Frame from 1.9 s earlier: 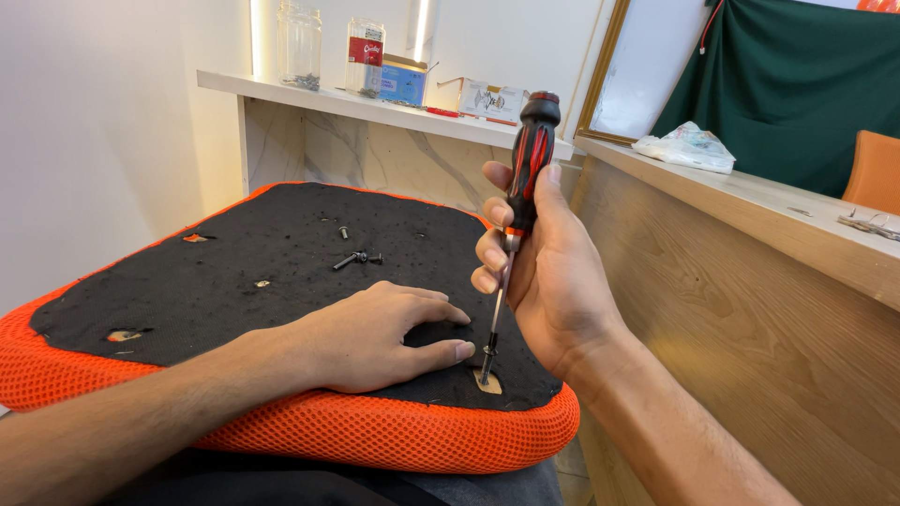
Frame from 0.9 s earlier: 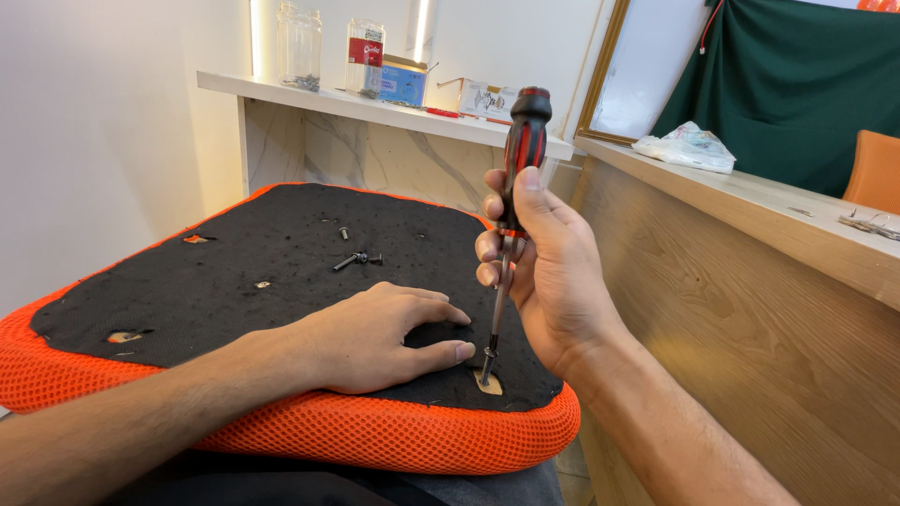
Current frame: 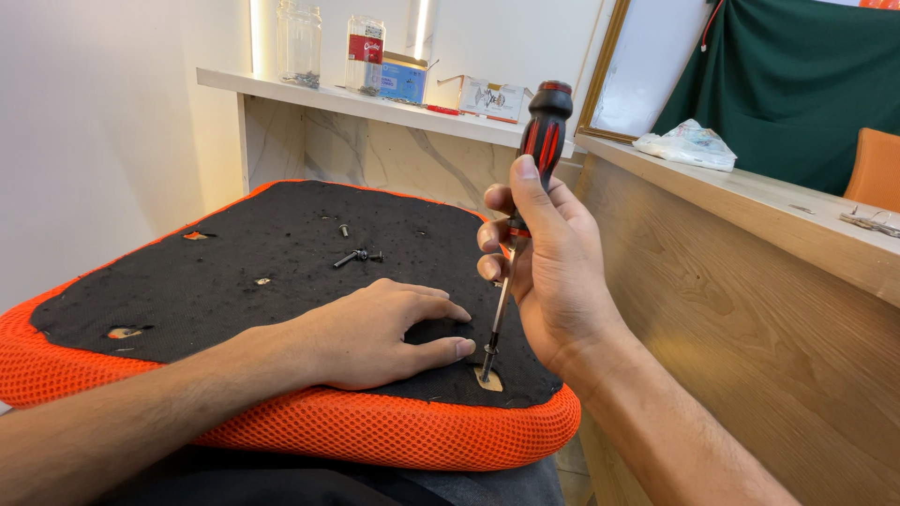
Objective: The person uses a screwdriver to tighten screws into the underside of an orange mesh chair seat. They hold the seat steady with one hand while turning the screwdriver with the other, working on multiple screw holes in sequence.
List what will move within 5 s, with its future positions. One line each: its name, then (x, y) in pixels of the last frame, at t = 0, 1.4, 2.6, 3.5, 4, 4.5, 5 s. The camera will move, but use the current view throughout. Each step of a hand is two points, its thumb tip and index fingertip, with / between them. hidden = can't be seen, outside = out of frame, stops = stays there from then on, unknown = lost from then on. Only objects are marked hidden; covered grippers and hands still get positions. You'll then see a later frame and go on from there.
right hand: (533, 159)/(508, 187) (563, 158)/(489, 173) (549, 160)/(474, 178) (568, 163)/(501, 178) (547, 167)/(489, 175) (535, 173)/(494, 185) (533, 170)/(503, 182)

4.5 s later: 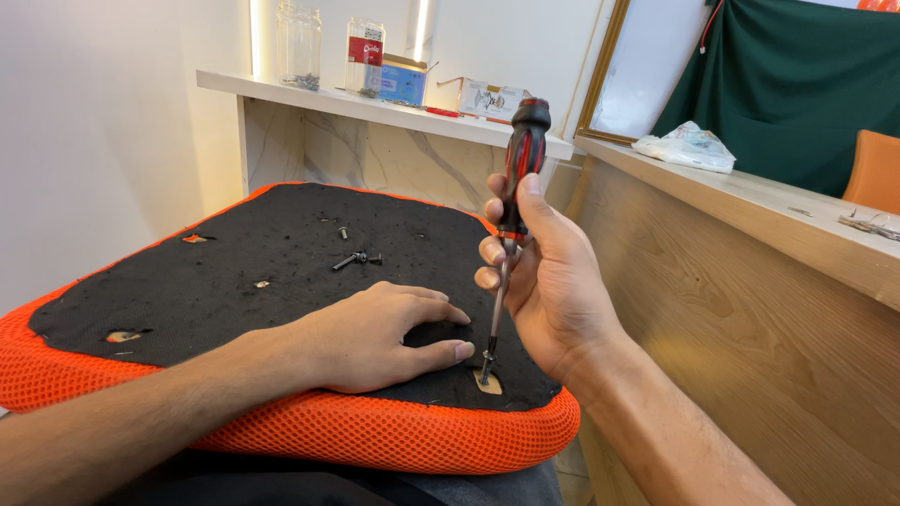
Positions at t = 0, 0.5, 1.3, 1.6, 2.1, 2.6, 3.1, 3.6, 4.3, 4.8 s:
right hand: (535, 176)/(494, 188) (533, 173)/(503, 185) (546, 172)/(490, 181) (562, 170)/(507, 192) (537, 171)/(481, 187) (536, 174)/(492, 186) (518, 179)/(499, 181) (550, 178)/(508, 189) (541, 174)/(491, 180) (570, 159)/(498, 176)

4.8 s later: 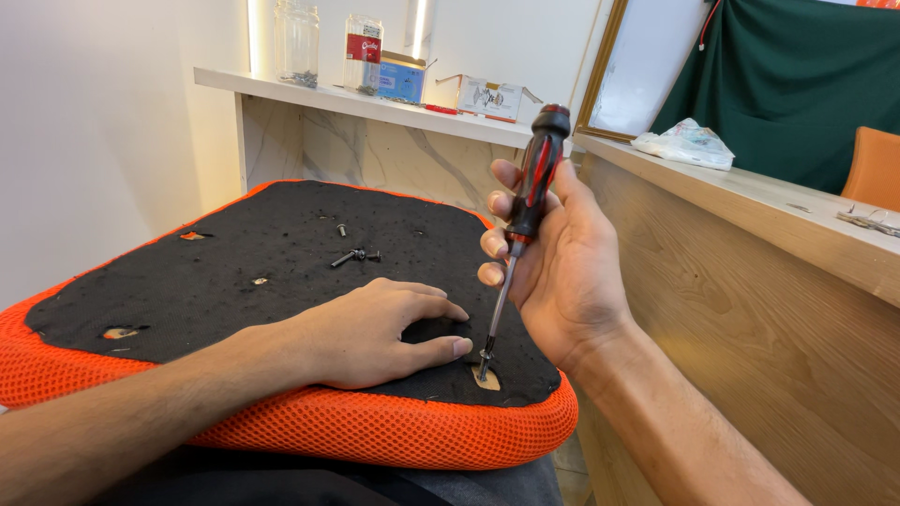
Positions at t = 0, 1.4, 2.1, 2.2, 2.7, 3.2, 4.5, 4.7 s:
red and black screwdriver: (522, 228) (522, 227) (516, 233) (514, 233) (512, 233) (515, 236) (496, 237) (479, 236)
dark metal screw: (484, 365) (482, 367) (479, 368) (480, 367) (480, 368) (479, 365) (450, 382) (441, 383)
left hand: (463, 351)/(457, 326) (460, 348)/(446, 313) (457, 347)/(445, 315) (457, 348)/(448, 313) (456, 346)/(448, 313) (452, 366)/(469, 336) (416, 396)/(450, 363) (410, 397)/(445, 366)
right hand: (571, 155)/(499, 172) (527, 178)/(506, 197) (557, 169)/(498, 181) (547, 169)/(494, 182) (544, 176)/(493, 182) (543, 178)/(497, 180) (531, 163)/(475, 177) (500, 172)/(464, 179)

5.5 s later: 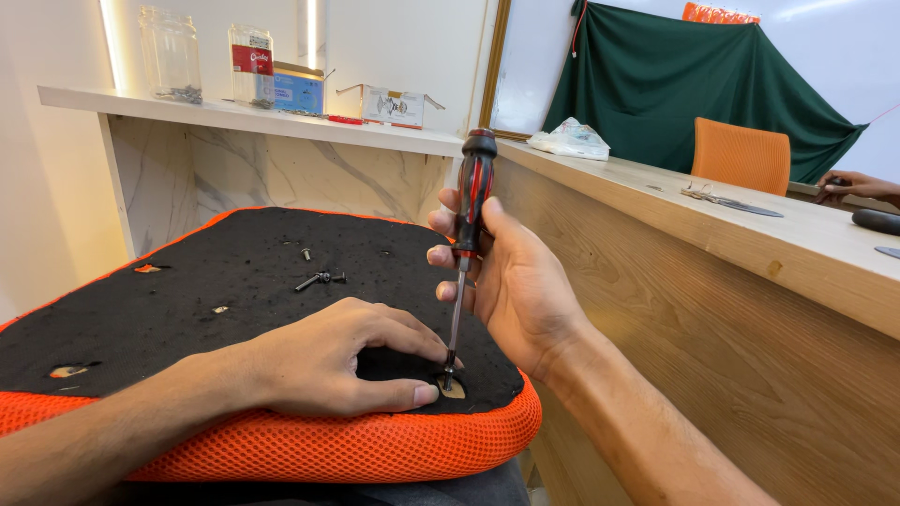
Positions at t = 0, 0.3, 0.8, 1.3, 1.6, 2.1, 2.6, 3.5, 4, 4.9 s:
red and black screwdriver: (467, 247) (489, 246) (477, 238) (475, 232) (461, 234) (463, 234) (463, 236) (470, 235) stops
dark metal screw: (447, 379) (446, 374) (450, 362) (452, 354) (450, 355) (446, 349) (453, 345) stops
left hand: (426, 399)/(442, 365) (422, 395)/(443, 361) (427, 380)/(433, 353) (435, 370)/(436, 347) (436, 364)/(440, 347) (469, 361)/(452, 350) (470, 361)/(441, 347) (461, 353)/(457, 348) (465, 355)/(451, 347) (459, 361)/(453, 350)
right hand: (496, 197)/(448, 199) (489, 198)/(466, 208) (483, 192)/(451, 207) (475, 193)/(447, 202) (486, 188)/(439, 191) (477, 189)/(441, 196) (487, 192)/(442, 196) (503, 184)/(443, 194) (511, 191)/(457, 192) (490, 199)/(459, 195)

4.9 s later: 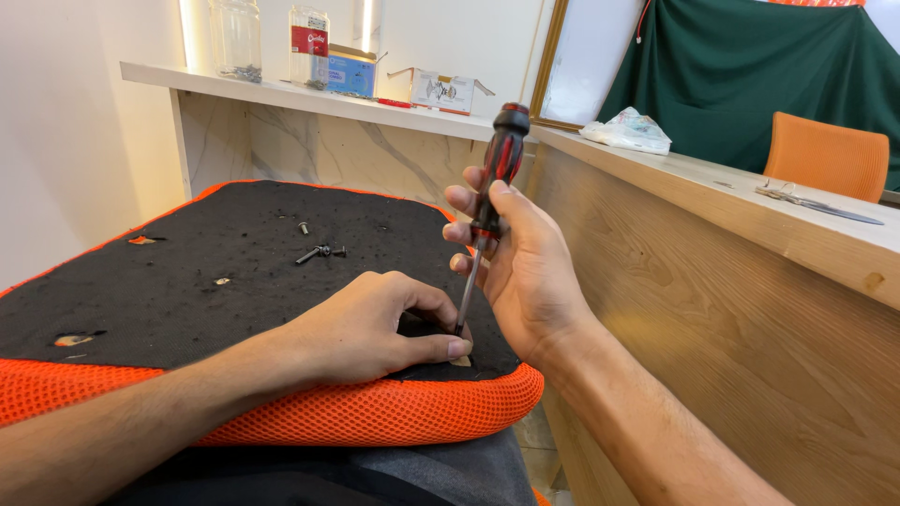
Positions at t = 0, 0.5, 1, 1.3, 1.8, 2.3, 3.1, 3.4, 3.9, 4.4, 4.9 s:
red and black screwdriver: (487, 222) (481, 218) (489, 221) (494, 231) (489, 227) (498, 231) (477, 218) (475, 222) (484, 226) (487, 230) (459, 222)
left hand: (460, 355)/(458, 343) (459, 350)/(453, 342) (460, 353)/(462, 343) (460, 355)/(457, 350) (459, 355)/(458, 344) (457, 355)/(458, 344) (457, 355)/(458, 344) (440, 349)/(464, 327) (429, 342)/(454, 330) stops
right hand: (505, 183)/(474, 178) (506, 174)/(469, 180) (482, 176)/(475, 193) (526, 178)/(480, 182) (510, 176)/(469, 186) (471, 201)/(474, 193) (473, 178)/(464, 191) (506, 178)/(460, 183) (510, 177)/(463, 178) (517, 172)/(463, 173) (481, 189)/(438, 194)

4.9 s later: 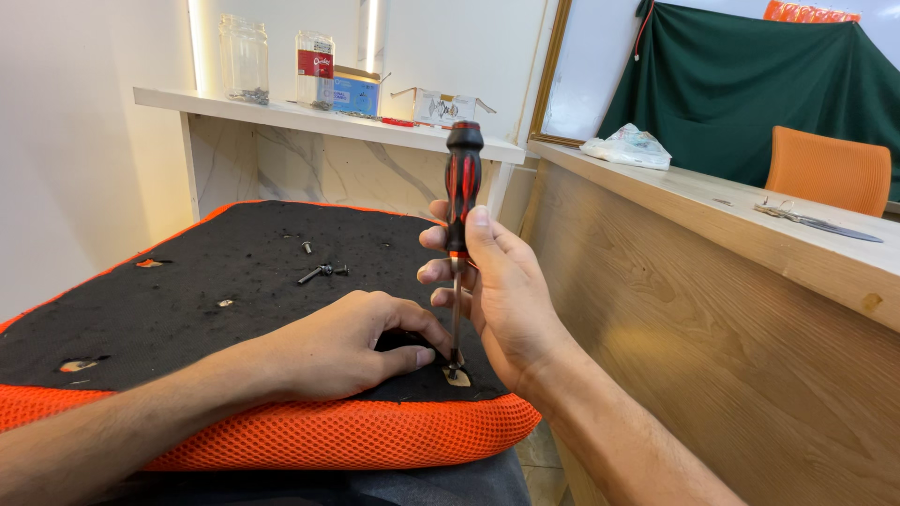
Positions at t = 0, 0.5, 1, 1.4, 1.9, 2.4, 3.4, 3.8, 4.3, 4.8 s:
red and black screwdriver: (458, 242) (462, 242) (468, 243) (460, 244) (459, 243) (461, 246) (479, 249) (491, 251) (498, 251) (476, 247)
left hand: (429, 361)/(452, 352) (427, 361)/(453, 350) (429, 361)/(455, 350) (430, 362)/(451, 350) (423, 359)/(452, 354) (420, 362)/(455, 356) (410, 363)/(449, 358) (430, 353)/(449, 327) (438, 359)/(457, 338) (435, 360)/(453, 339)
right hand: (480, 209)/(438, 213) (483, 202)/(444, 207) (483, 198)/(452, 210) (482, 203)/(437, 217) (479, 202)/(439, 213) (467, 207)/(447, 221) (487, 205)/(457, 216) (487, 203)/(464, 215) (477, 208)/(468, 215) (468, 205)/(457, 218)

